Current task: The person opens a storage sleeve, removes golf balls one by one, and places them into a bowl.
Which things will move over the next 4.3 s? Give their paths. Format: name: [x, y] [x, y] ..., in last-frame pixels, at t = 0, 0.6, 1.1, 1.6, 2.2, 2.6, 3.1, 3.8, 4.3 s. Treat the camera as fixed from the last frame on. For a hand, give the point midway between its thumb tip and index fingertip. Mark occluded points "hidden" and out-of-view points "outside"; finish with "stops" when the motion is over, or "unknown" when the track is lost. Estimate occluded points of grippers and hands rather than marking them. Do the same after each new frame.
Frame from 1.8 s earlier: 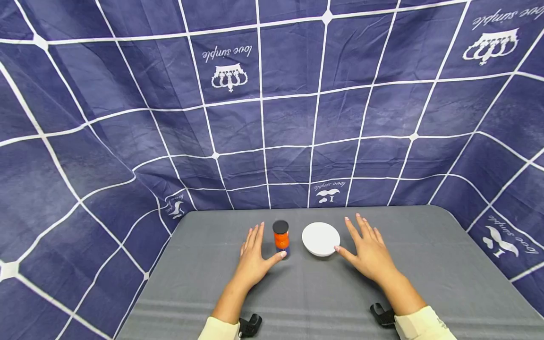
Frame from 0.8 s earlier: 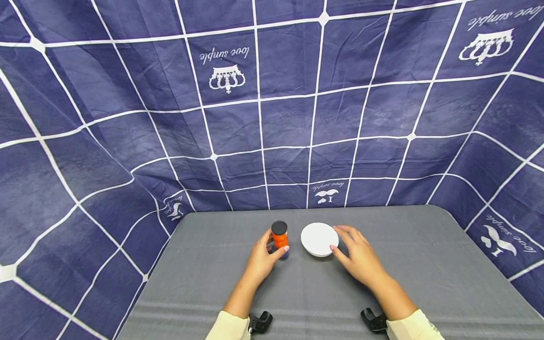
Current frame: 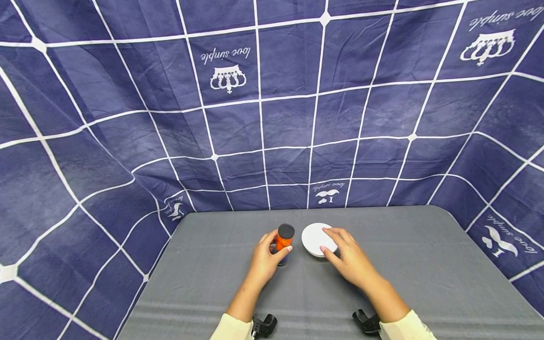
clear plastic storage sleeve: [283, 246] [289, 248] [293, 251] [293, 255] [294, 257] [294, 258] [294, 258] [293, 255] [289, 251]
black round cap: [286, 230] [299, 238] [305, 243] [308, 248] [311, 252] [311, 252] [310, 251] [310, 248] [317, 243]
orange golf ball: [285, 240] [293, 244] [298, 248] [300, 252] [302, 254] [303, 255] [302, 255] [300, 253] [296, 245]
orange golf ball: [281, 246] [286, 251] [289, 253] [290, 257] [292, 259] [292, 260] [290, 260] [289, 257] [288, 252]
left hand: [285, 241] [294, 248] [299, 253] [300, 256] [302, 260] [302, 260] [302, 261] [299, 257] [294, 251]
right hand: [321, 243] [312, 244] [306, 245] [303, 251] [305, 256] [306, 257] [306, 255] [305, 252] [313, 246]

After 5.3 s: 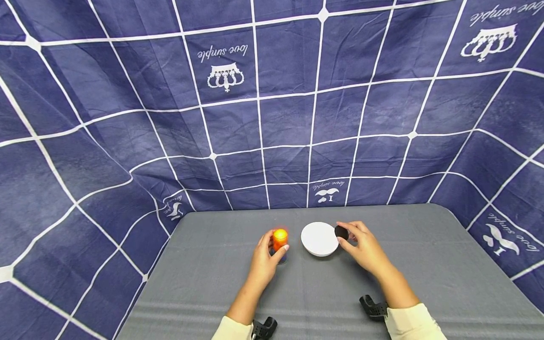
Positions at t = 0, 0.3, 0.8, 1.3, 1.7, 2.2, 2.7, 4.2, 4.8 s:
black round cap: [342, 232] [348, 233] [351, 240] [350, 245] stops
orange golf ball: [280, 236] [277, 236] [276, 236] [277, 236] [277, 237] [277, 237] [277, 237] [287, 234] [295, 240]
left hand: [279, 241] [278, 241] [277, 243] [277, 245] [277, 244] [277, 244] [276, 243] [284, 242] [290, 247]
right hand: [337, 235] [343, 235] [348, 241] [348, 248] [347, 250] [347, 249] [349, 239] [336, 231] [323, 240]

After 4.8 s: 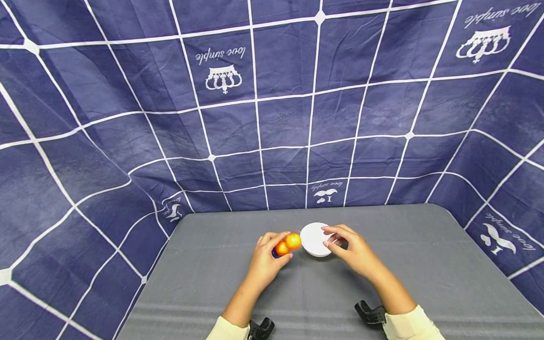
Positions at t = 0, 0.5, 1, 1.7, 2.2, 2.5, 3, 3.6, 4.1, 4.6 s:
orange golf ball: [293, 241] [298, 246] [301, 248] [301, 250] [300, 250] [308, 250] [308, 250] [308, 248] [309, 245] [313, 237]
orange golf ball: [282, 248] [286, 250] [288, 253] [289, 252] [286, 248] [293, 251] [292, 252] [287, 253] [286, 252] [283, 249]
blue golf ball: [275, 253] hidden hidden hidden hidden [282, 244] [281, 245] hidden hidden [276, 256]
right hand: [322, 240] [313, 246] [309, 250] [307, 252] [306, 253] [307, 254] [307, 254] [307, 252] [308, 249] [312, 241]

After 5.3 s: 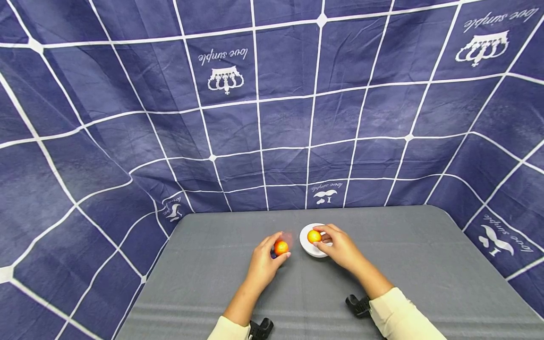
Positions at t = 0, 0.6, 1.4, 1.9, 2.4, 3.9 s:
orange golf ball: [314, 237] [312, 238] [309, 241] [309, 242] [316, 248] [316, 248]

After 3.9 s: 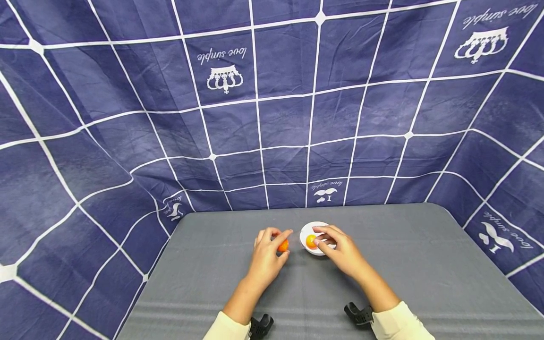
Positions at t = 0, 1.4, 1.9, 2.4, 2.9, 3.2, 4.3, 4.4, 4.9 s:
orange golf ball: [283, 245] [297, 244] [305, 245] [305, 246] [306, 245] [306, 245] [315, 236] stops
blue golf ball: hidden [281, 237] [291, 245] [291, 247] [277, 242] [277, 244] [276, 253] stops
right hand: [313, 239] [303, 248] [304, 249] [304, 248] [305, 249] [305, 249] [312, 240] stops

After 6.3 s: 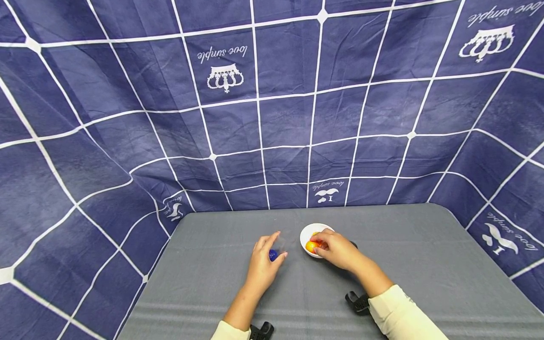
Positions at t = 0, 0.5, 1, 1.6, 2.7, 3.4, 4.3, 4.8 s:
blue golf ball: [274, 255] [274, 255] [274, 256] [276, 255] hidden hidden [280, 240] [298, 246]

